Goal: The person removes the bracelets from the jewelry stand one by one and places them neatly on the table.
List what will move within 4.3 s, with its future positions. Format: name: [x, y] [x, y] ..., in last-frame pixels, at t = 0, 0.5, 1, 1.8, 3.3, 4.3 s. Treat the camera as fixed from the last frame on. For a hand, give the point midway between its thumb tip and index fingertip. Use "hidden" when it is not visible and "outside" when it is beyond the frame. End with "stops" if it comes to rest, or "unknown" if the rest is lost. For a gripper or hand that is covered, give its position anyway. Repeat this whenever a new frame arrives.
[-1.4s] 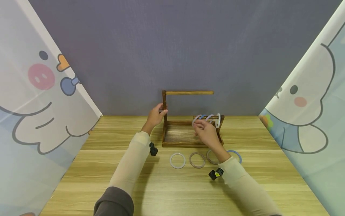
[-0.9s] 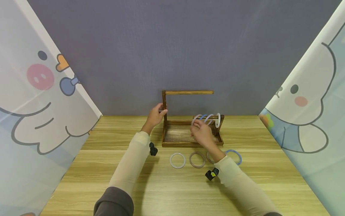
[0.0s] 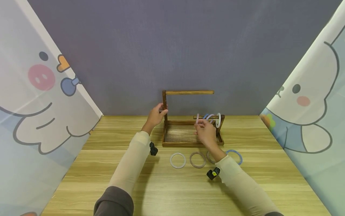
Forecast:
pale pink bracelet: [197, 120] [198, 120] [197, 120] [194, 120] [187, 131] [178, 148]
right hand: [196, 123] [196, 123] [196, 123] [193, 123] [186, 137] [178, 157]

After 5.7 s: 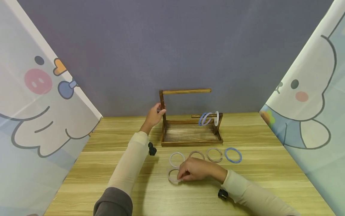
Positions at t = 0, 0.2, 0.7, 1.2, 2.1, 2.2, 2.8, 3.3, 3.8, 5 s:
pale pink bracelet: [175, 176] [175, 178] [177, 182] [179, 182] stops
right hand: [180, 185] [181, 187] [184, 191] [186, 193] [182, 186] [181, 181] [191, 148] [195, 140] [200, 133] [221, 119]

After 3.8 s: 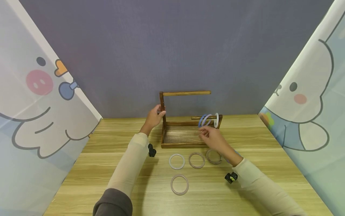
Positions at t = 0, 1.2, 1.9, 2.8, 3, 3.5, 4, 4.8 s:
right hand: [200, 135] [221, 121] [219, 122] [217, 123] stops

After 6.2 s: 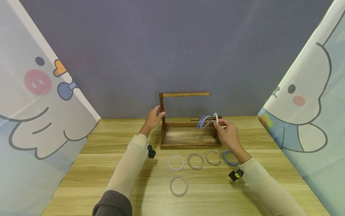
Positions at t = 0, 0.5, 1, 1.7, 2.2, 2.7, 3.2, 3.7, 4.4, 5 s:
right hand: [217, 124] [217, 125] [217, 124] [215, 121] [206, 122] [201, 124] [198, 125] stops

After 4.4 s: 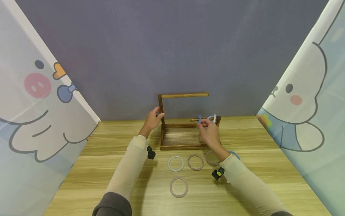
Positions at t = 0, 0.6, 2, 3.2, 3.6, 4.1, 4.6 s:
blue bracelet: [200, 121] [198, 121] [189, 122] [191, 135] [195, 140] [196, 148] [196, 160]
right hand: [198, 124] [197, 123] [188, 126] [191, 143] [194, 149] [196, 159] [198, 172]

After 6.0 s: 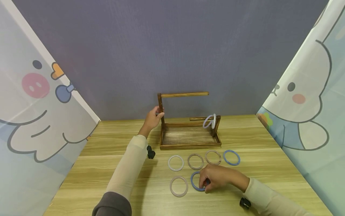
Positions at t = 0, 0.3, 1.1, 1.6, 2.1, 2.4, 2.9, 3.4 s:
right hand: [205, 196] [206, 196] [201, 179] [201, 152] [204, 139] [205, 133] [205, 127] [203, 127]

